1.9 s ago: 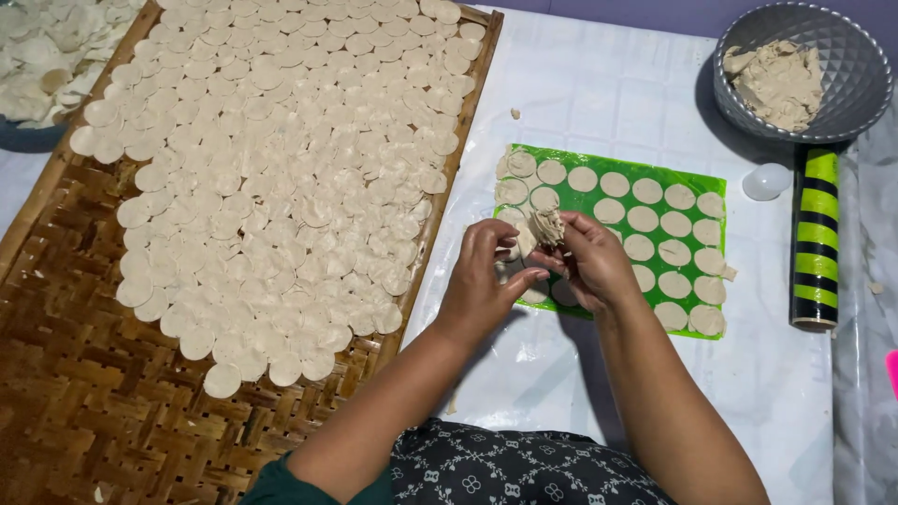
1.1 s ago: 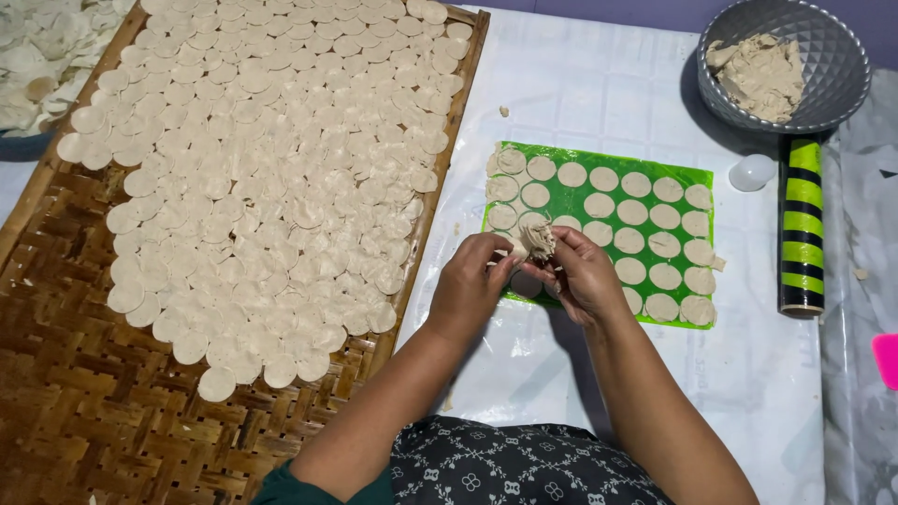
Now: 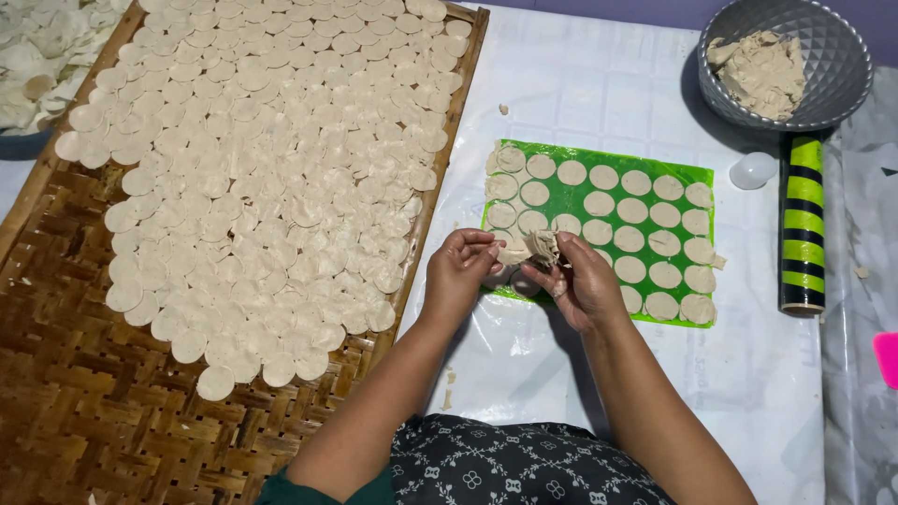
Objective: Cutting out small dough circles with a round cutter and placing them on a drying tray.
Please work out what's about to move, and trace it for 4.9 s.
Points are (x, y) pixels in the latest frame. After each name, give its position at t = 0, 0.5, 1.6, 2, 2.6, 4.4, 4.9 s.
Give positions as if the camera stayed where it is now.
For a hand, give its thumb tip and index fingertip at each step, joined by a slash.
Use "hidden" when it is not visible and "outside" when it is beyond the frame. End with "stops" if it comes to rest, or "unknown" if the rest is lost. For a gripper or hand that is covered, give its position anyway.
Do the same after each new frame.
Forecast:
clump of dough scraps: (540, 248) (539, 251) (555, 170) (472, 163) (481, 164) (507, 222) (454, 246)
left hand: (494, 248)/(492, 238) (500, 260)/(497, 238) (440, 258)/(455, 232) (473, 276)/(463, 237) (481, 276)/(466, 239) (440, 453)/(491, 435) (473, 295)/(484, 277)
right hand: (566, 236)/(545, 236) (558, 240)/(547, 239) (559, 166)/(560, 160) (480, 161)/(474, 154) (486, 157)/(485, 153) (513, 218)/(514, 214) (464, 241)/(453, 232)

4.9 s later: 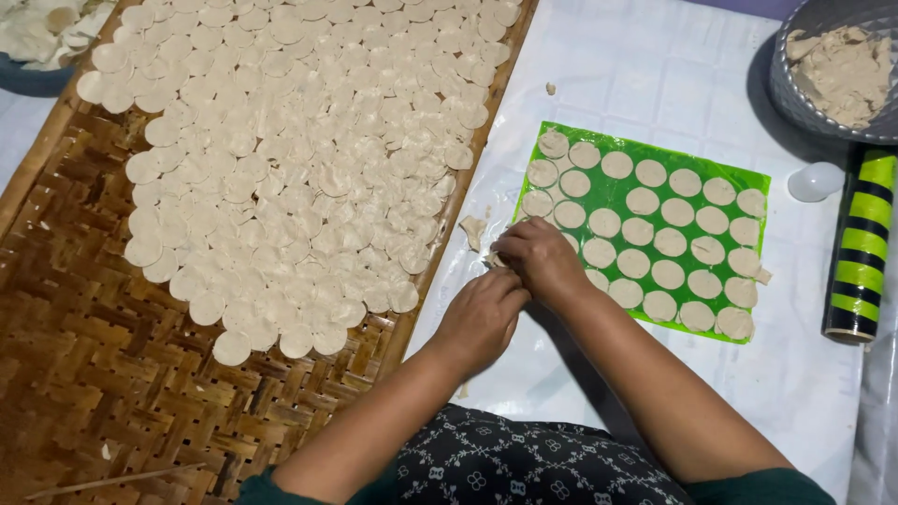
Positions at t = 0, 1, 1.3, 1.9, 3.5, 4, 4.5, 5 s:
clump of dough scraps: (497, 258) (576, 203) (536, 275) (573, 230) (573, 339) (558, 322) (552, 237) (578, 189)
right hand: (507, 254)/(497, 244) (591, 190)/(583, 186) (544, 278)/(540, 260) (584, 221)/(583, 215) (568, 325)/(580, 318) (561, 330)/(566, 312) (558, 237)/(561, 229) (587, 184)/(586, 183)

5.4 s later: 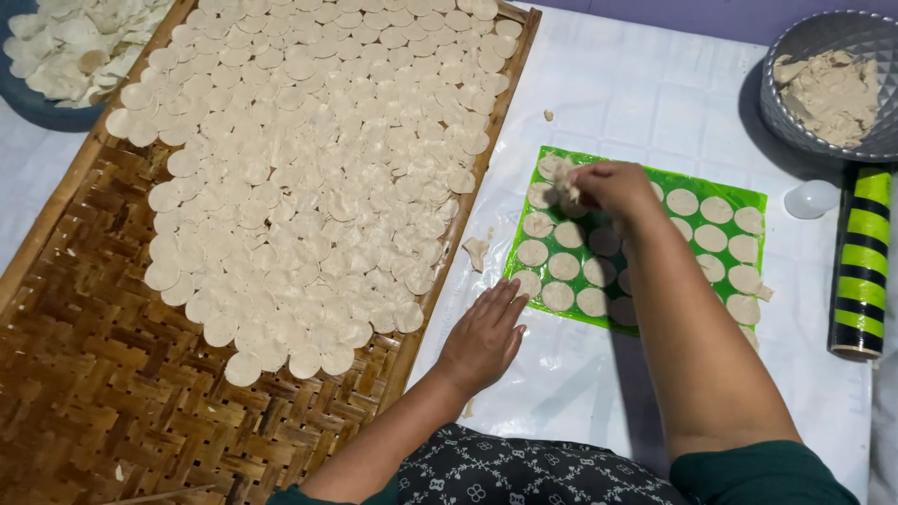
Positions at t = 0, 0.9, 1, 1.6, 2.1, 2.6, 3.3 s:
clump of dough scraps: (567, 184) (632, 129) (623, 125) (635, 133) stops
pink spatula: hidden hidden outside outside outside outside (773, 420)
left hand: (523, 328)/(523, 294) (520, 331)/(522, 295) (518, 331)/(520, 296) (523, 330)/(524, 298) (534, 343)/(526, 299) (577, 374)/(571, 355) (588, 388)/(576, 389)
right hand: (572, 183)/(570, 180) (639, 134)/(640, 133) (634, 131)/(634, 130) (705, 286)/(699, 282) outside (880, 461)/outside (757, 426)/(754, 393)

